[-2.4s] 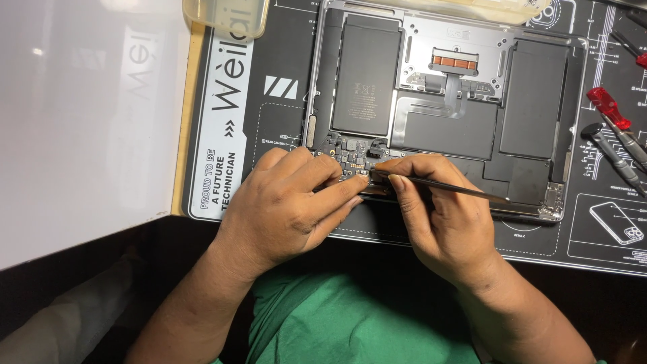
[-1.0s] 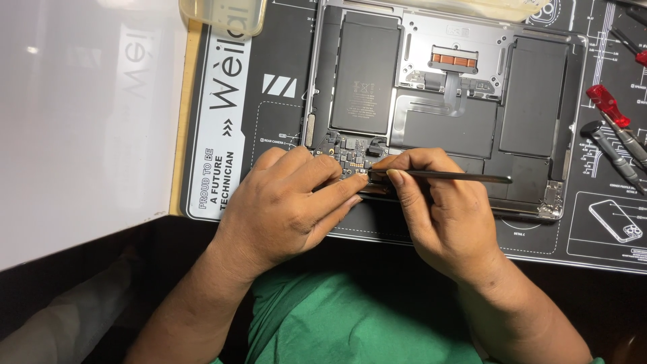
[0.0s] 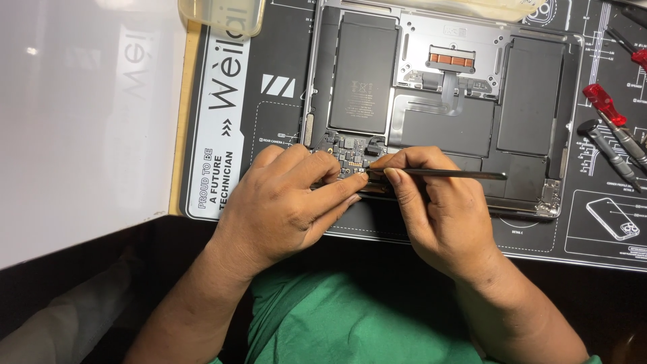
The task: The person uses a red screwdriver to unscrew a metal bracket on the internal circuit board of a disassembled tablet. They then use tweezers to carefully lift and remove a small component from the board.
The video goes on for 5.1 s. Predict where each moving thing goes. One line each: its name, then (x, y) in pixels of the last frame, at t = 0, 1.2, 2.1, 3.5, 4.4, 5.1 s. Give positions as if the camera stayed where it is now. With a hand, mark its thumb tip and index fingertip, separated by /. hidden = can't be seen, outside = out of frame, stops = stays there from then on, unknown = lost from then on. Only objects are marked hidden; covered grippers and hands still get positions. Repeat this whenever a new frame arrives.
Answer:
black tweezers: (437, 173) (440, 182) (435, 187) (426, 182) (426, 177) (426, 175)
left hand: (354, 193)/(361, 178) (355, 191)/(361, 179) (353, 192)/(360, 177) (342, 182)/(349, 181) stops

